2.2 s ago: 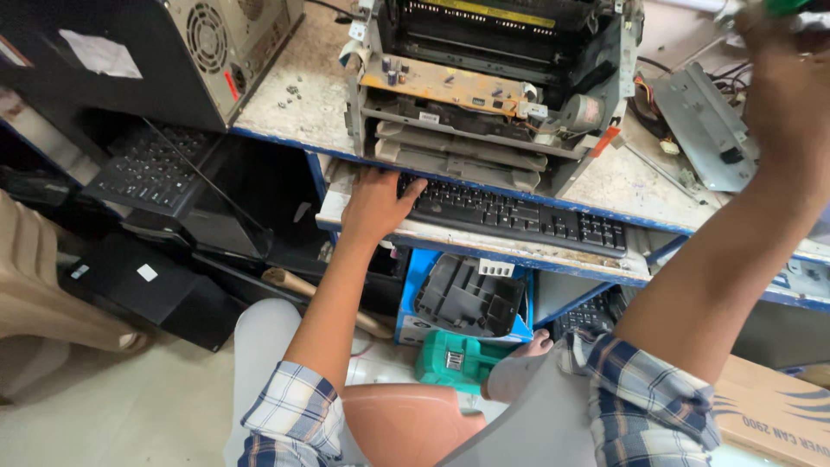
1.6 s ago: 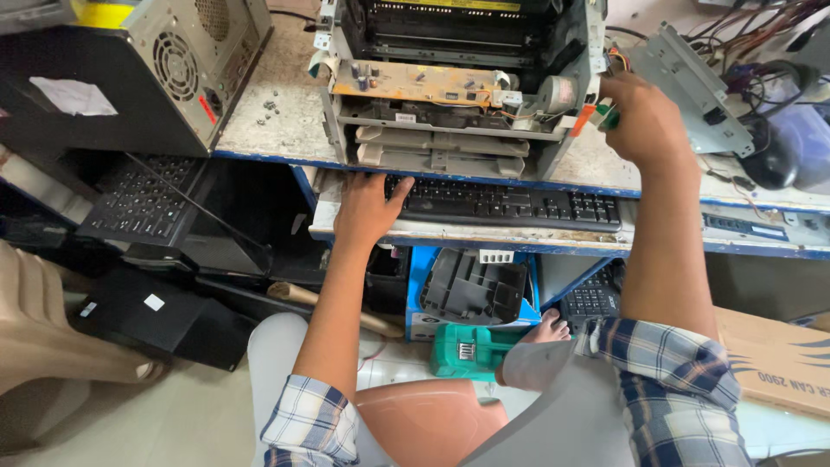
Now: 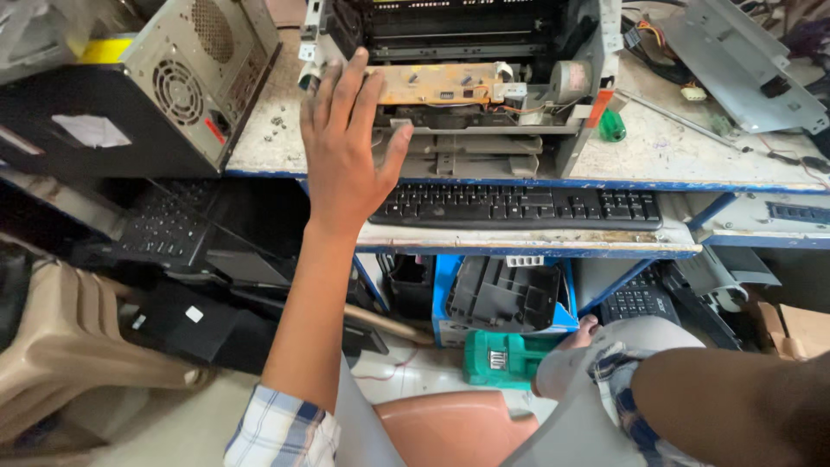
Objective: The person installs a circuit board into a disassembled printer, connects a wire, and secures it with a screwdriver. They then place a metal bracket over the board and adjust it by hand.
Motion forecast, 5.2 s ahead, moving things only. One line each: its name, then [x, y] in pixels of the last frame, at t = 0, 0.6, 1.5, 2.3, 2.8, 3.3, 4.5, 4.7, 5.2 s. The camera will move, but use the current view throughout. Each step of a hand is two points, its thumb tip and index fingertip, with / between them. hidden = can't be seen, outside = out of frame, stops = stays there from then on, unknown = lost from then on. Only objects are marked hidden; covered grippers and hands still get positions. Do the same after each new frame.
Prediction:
grey sheet-metal bracket: [746, 65] [746, 65] [746, 65] [738, 49] [710, 69] [760, 7] [416, 37] [428, 63] [420, 70]
left hand: [407, 124]/[381, 74] [418, 153]/[392, 104] [407, 123]/[378, 65] [359, 88]/[335, 47] [356, 90]/[332, 47] [349, 87]/[325, 46] [350, 94]/[296, 46] [321, 90]/[261, 37] [303, 116]/[259, 29]
right hand: [688, 24]/outside [684, 15]/outside outside [787, 59]/[811, 55] [742, 59]/[774, 63] [810, 17]/[783, 38] [543, 111]/outside [537, 109]/[505, 16] [513, 107]/[474, 30]

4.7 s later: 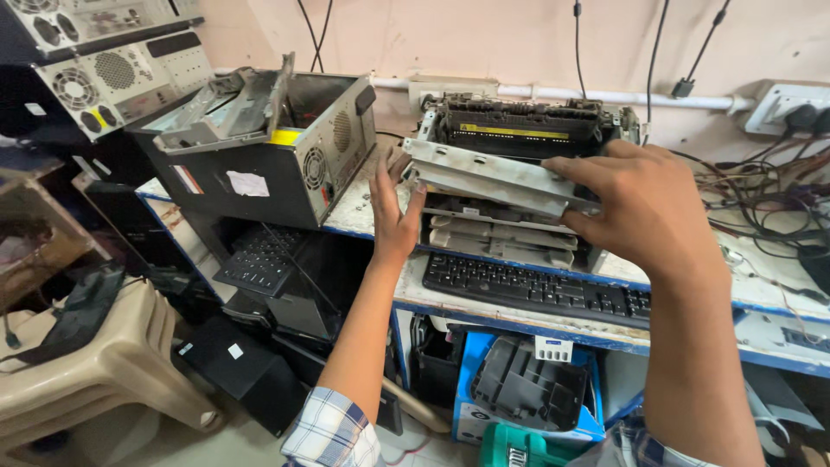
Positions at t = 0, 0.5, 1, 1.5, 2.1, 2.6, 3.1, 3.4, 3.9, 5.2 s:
grey sheet-metal bracket: [499, 180] [490, 184] [492, 179] [497, 187] [511, 177] [500, 168] [513, 172] [507, 168] [514, 165] [513, 161]
left hand: [422, 186]/[391, 151] [408, 200]/[393, 146] [402, 182]/[395, 147] [420, 180]/[409, 153] [410, 176]/[405, 154] [414, 159]/[402, 139] [415, 161]/[396, 144] [414, 157]/[395, 141] [416, 157]/[400, 139] [414, 156]/[404, 127]
right hand: [568, 215]/[552, 162] [553, 213]/[532, 166] [549, 209]/[534, 164] [552, 232]/[566, 174] [558, 219]/[569, 162] [550, 203]/[558, 154] [648, 170]/[652, 153] [624, 172]/[624, 164] [628, 150]/[627, 151] [602, 181]/[621, 149]

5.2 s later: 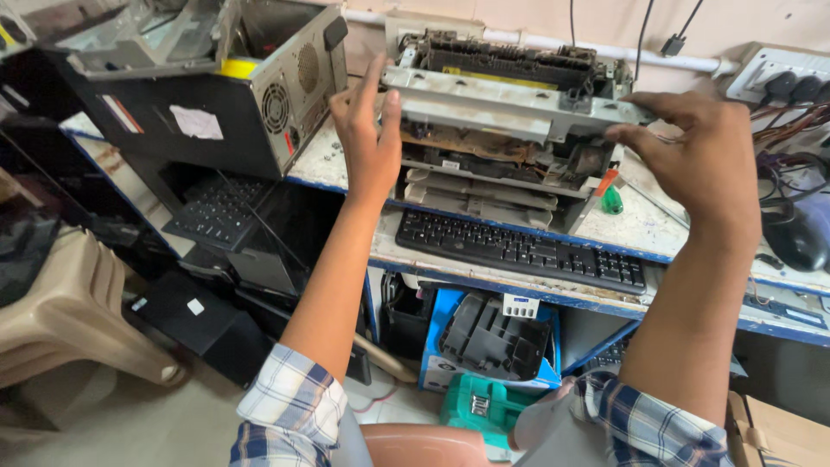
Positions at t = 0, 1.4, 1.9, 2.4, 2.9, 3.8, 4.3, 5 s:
grey sheet-metal bracket: [511, 108] [510, 114] [511, 114] [513, 128] [521, 128] [516, 127] stops
left hand: [398, 96]/[386, 60] [400, 93]/[390, 66] [403, 92]/[393, 62] [403, 103]/[402, 84] [427, 118]/[427, 92] [430, 111]/[429, 93] [524, 101]/[486, 112] [533, 90]/[503, 95]
right hand: [612, 135]/[638, 97] [609, 139]/[631, 106] [611, 145]/[632, 105] [604, 150]/[621, 123] [616, 152]/[623, 116] [620, 145]/[639, 119] [615, 157]/[634, 136] [623, 151]/[632, 122]

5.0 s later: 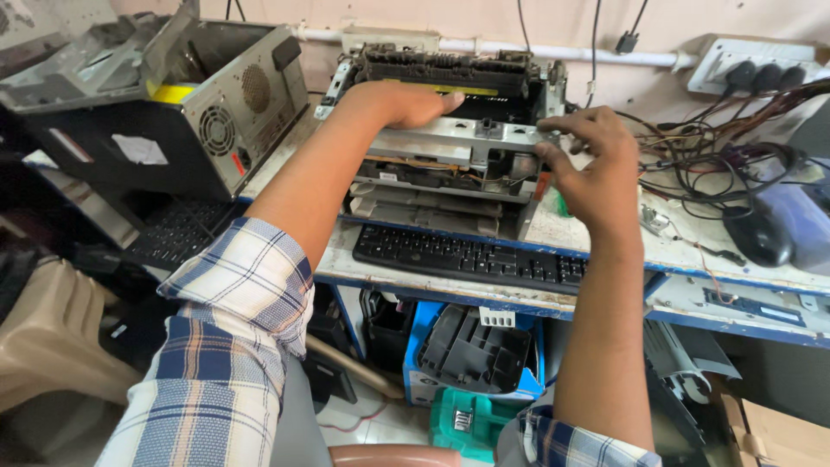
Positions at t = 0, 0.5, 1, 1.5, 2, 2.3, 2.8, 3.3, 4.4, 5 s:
grey sheet-metal bracket: [437, 136] [434, 139] [436, 129] [436, 139] [429, 135] [422, 137] [422, 134] [419, 131] [423, 134] [417, 136]
left hand: [459, 97]/[439, 104] [458, 99]/[437, 109] [451, 103]/[443, 105] [465, 97]/[431, 104] [316, 137]/[332, 93] [330, 168]/[330, 113] [330, 157]/[330, 105] [341, 156]/[332, 102] [361, 189]/[345, 104] [353, 181]/[346, 103]
right hand: [538, 151]/[540, 122] [528, 154]/[536, 125] [530, 151]/[542, 120] [512, 187]/[527, 130] [523, 159]/[524, 134] [521, 157]/[521, 133] [523, 159]/[525, 135] [519, 150]/[520, 124] [494, 218]/[508, 119] [495, 194]/[498, 121]

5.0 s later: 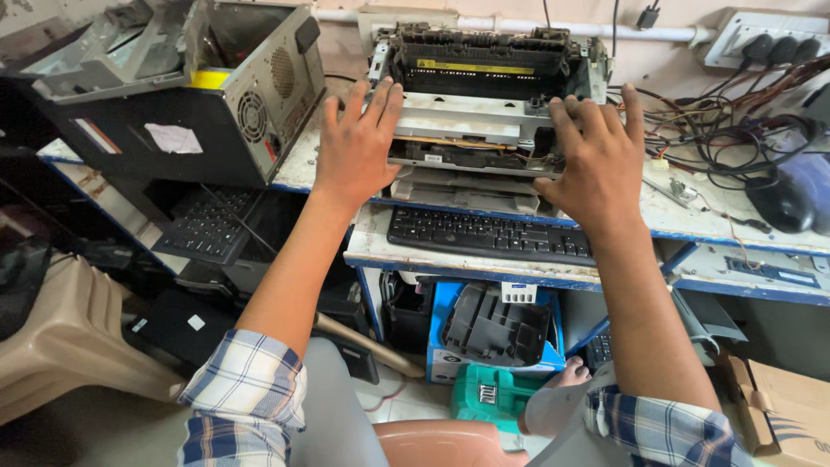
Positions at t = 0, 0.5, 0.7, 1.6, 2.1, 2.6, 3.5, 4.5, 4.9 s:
left hand: [396, 165]/[397, 85] [439, 119]/[419, 77] [490, 91]/[466, 106] [495, 103]/[464, 105] [537, 78]/[486, 104] [587, 122]/[568, 119] [406, 150]/[428, 94] [414, 160]/[430, 89] [408, 175]/[427, 98]
right hand: [544, 175]/[554, 101] [543, 180]/[556, 101] [544, 183]/[559, 108] [546, 182]/[561, 116] [546, 181]/[570, 113] [561, 158]/[620, 113] [500, 199]/[543, 106] unknown

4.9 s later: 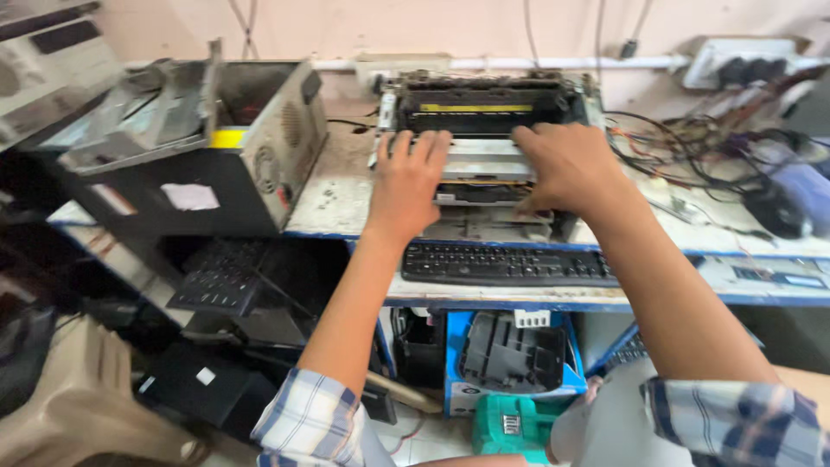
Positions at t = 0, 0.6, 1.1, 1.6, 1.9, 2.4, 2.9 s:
grey sheet-metal bracket: [482, 157] [486, 159] [484, 163] [494, 179] [493, 167] stops
left hand: [429, 204]/[446, 134] [429, 203]/[447, 136] [430, 202]/[445, 139] [476, 212]/[441, 164] [501, 152]/[434, 177] [509, 142]/[443, 156] [499, 140]/[434, 156]
right hand: [523, 217]/[527, 150] [525, 222]/[526, 150] [553, 225]/[542, 133] [543, 239]/[585, 158] [578, 211]/[661, 156] [577, 203]/[617, 171] [574, 206]/[612, 178]

